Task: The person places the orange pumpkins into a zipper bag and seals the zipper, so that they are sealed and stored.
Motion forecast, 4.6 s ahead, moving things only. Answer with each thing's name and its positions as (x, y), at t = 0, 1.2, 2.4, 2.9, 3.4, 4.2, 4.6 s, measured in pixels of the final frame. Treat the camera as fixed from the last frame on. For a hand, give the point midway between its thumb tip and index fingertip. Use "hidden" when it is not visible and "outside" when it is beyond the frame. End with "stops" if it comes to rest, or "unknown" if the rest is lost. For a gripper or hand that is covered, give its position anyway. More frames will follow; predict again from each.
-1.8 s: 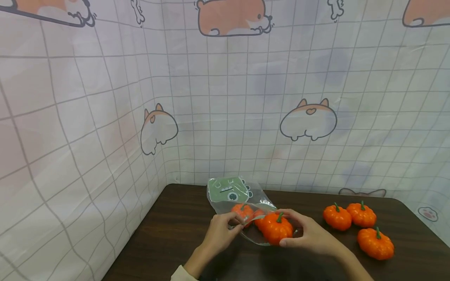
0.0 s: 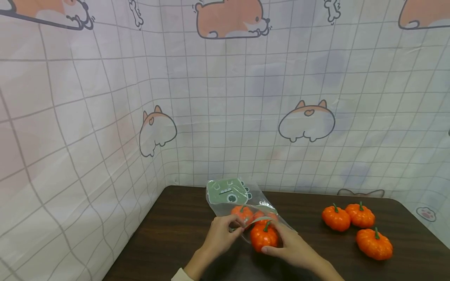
small orange pumpkin: (265, 237) (262, 237) (256, 234) (255, 234) (252, 230) (247, 221) (248, 221)
right hand: (261, 230) (261, 234) (261, 237) (256, 236) (252, 234) (252, 234) (262, 233)

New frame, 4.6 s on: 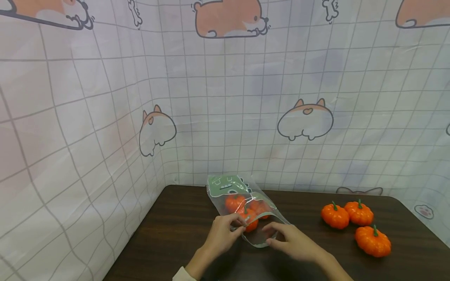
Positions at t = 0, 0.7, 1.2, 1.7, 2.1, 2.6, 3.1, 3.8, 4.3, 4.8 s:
small orange pumpkin: (335, 216) (335, 216) (335, 216) (335, 216) (334, 216) (331, 215) (325, 217) (323, 216) (321, 215) (320, 209)
right hand: (262, 231) (292, 199) (308, 194) (323, 195) (329, 200) (327, 204) (321, 208) (317, 210) (315, 210) (313, 205)

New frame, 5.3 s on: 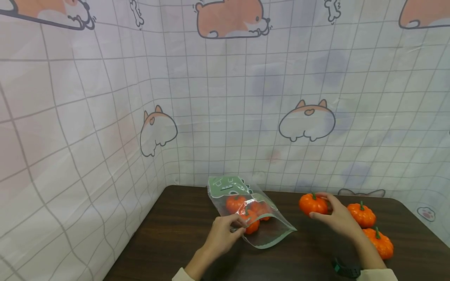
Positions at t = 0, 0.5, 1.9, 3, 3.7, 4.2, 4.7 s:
small orange pumpkin: (314, 205) (308, 202) (281, 241) (275, 239) (270, 236) (269, 236) (270, 232)
right hand: (309, 200) (304, 197) (278, 235) (271, 235) (277, 236) (270, 241) (269, 239)

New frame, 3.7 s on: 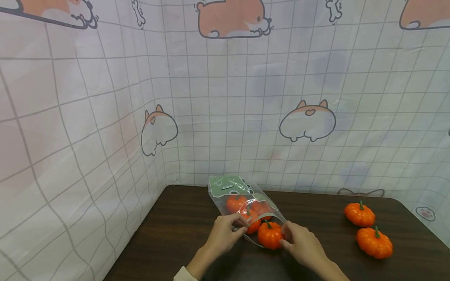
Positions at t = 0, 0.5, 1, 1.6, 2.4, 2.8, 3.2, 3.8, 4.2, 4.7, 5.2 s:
small orange pumpkin: (271, 236) (270, 235) (271, 231) (271, 228) (268, 222) (267, 219) stops
right hand: (278, 235) (270, 240) (270, 238) (270, 236) (269, 236) (266, 234) (265, 231) (276, 231) (299, 224) (338, 220) (370, 222)

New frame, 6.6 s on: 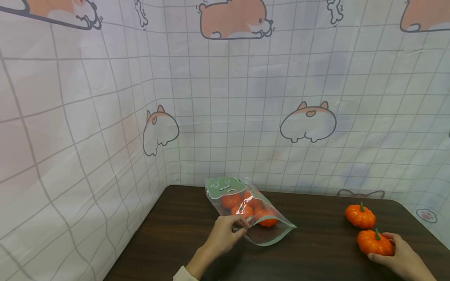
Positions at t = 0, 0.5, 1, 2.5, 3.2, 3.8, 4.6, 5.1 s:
small orange pumpkin: (375, 244) (367, 239) (350, 236) (283, 241) (264, 235) (257, 232) (252, 226) (250, 225)
right hand: (369, 240) (361, 233) (345, 230) (281, 235) (262, 231) (262, 230) (257, 231) (257, 232)

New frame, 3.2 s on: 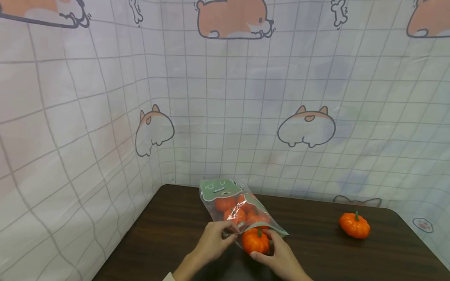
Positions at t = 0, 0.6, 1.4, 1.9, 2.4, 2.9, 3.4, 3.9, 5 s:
small orange pumpkin: (256, 242) (249, 238) (244, 232) stops
right hand: (255, 237) (254, 236) (249, 237) (249, 238) (267, 233) (297, 212) (321, 199) (337, 200) (356, 206)

